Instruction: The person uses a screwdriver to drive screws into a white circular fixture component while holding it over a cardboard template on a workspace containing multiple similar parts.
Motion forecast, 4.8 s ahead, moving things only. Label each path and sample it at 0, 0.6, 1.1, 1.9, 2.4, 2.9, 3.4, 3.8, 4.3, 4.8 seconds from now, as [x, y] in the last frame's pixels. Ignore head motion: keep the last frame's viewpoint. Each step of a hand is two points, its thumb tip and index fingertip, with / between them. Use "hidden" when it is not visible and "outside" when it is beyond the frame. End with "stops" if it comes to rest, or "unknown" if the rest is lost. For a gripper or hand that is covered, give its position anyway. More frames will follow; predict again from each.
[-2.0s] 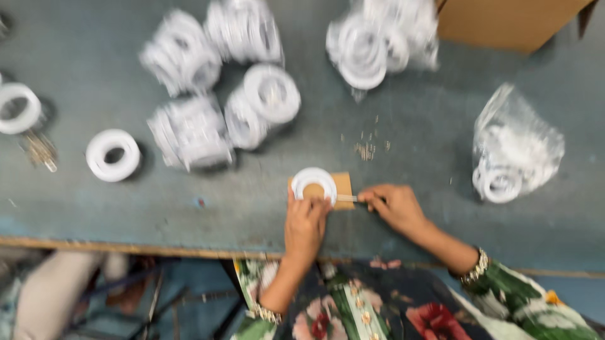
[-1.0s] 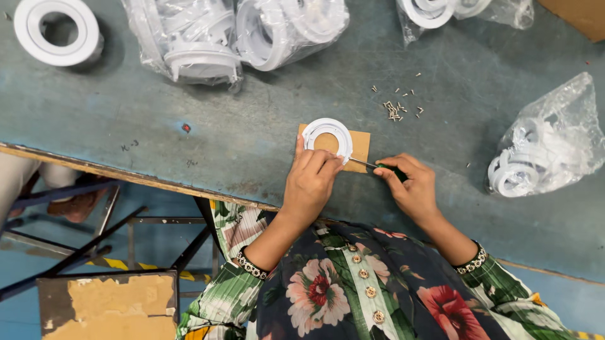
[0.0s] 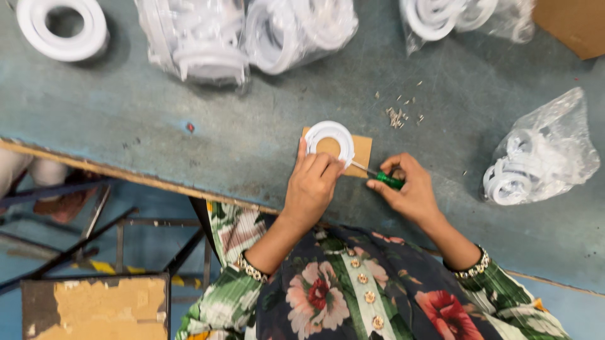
white circular fixture ring: [329, 146] [331, 151] [328, 148] [325, 145] [326, 146] [324, 146] [328, 158] [297, 133] [289, 136] [324, 152]
left hand: [343, 170]/[341, 165] [343, 174]/[343, 167] [339, 170]/[340, 165] [339, 169]/[339, 162] [340, 170]/[339, 163] [338, 168]/[338, 162] [322, 179]/[325, 173] [318, 160]/[311, 137] [292, 159]/[297, 146] [317, 178]/[324, 169]

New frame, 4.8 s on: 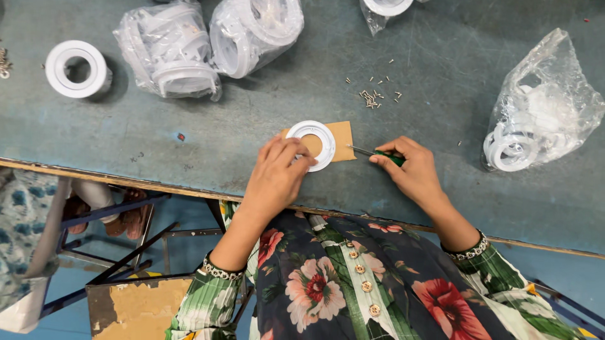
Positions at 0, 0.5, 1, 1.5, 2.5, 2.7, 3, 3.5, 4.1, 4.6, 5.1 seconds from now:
white circular fixture ring: [310, 145] [311, 144] [310, 145] [311, 146] [314, 147] [314, 151] [318, 153] [324, 158] [321, 159] stops
green-handled screwdriver: [376, 155] [363, 157] [362, 158] [363, 163] [367, 160] [379, 156] [378, 158] [377, 161] [377, 162] [382, 147] [355, 160]
small brown cardboard template: [319, 144] [318, 144] [318, 144] [318, 144] [318, 144] [320, 148] [322, 148] [322, 151] [322, 154] stops
left hand: [307, 171]/[312, 162] [330, 158]/[323, 145] [331, 159]/[325, 146] [332, 161]/[326, 149] [334, 165]/[329, 151] [337, 166]/[328, 156] [339, 169]/[332, 160] [301, 174]/[309, 169] [322, 177]/[304, 142] [327, 183]/[306, 146] [328, 187]/[303, 145]
right hand: [370, 160]/[379, 151] [358, 163]/[369, 153] [357, 163]/[369, 153] [362, 158]/[365, 152] [369, 160]/[372, 156] [375, 161]/[382, 151] [376, 163]/[380, 155] [376, 165]/[382, 158] [376, 166]/[382, 158] [366, 158]/[373, 141] [347, 178]/[351, 129]

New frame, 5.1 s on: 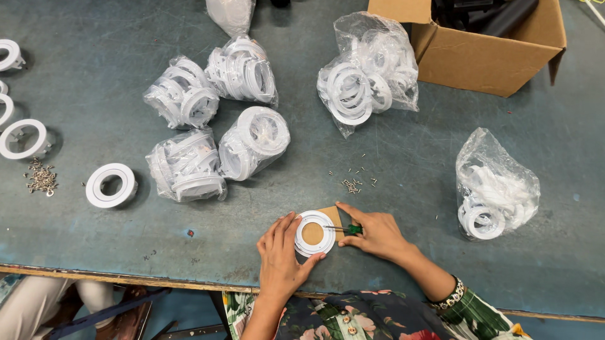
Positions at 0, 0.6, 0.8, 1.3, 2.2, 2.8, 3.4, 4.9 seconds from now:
white circular fixture ring: [313, 233] [309, 229] [307, 227] [297, 228] [298, 224] [299, 227] stops
green-handled screwdriver: [345, 229] [341, 223] [339, 221] [334, 223] [347, 237] [347, 238] [350, 241] [353, 239]
small brown cardboard template: [314, 229] [311, 227] [308, 224] [298, 227] stops
left hand: [323, 256]/[297, 220] [312, 250]/[293, 216] [303, 248]/[288, 212] [288, 232]/[281, 213] [315, 236]/[308, 225] [317, 239]/[310, 228] [318, 239]/[311, 230] [321, 242]/[313, 232]
right hand: [339, 246]/[338, 203] [337, 246]/[332, 202] [334, 243]/[331, 201] [328, 246]/[324, 203] [351, 243]/[350, 230] [350, 243]/[350, 232] [353, 237]/[351, 245] [352, 243]/[356, 237]

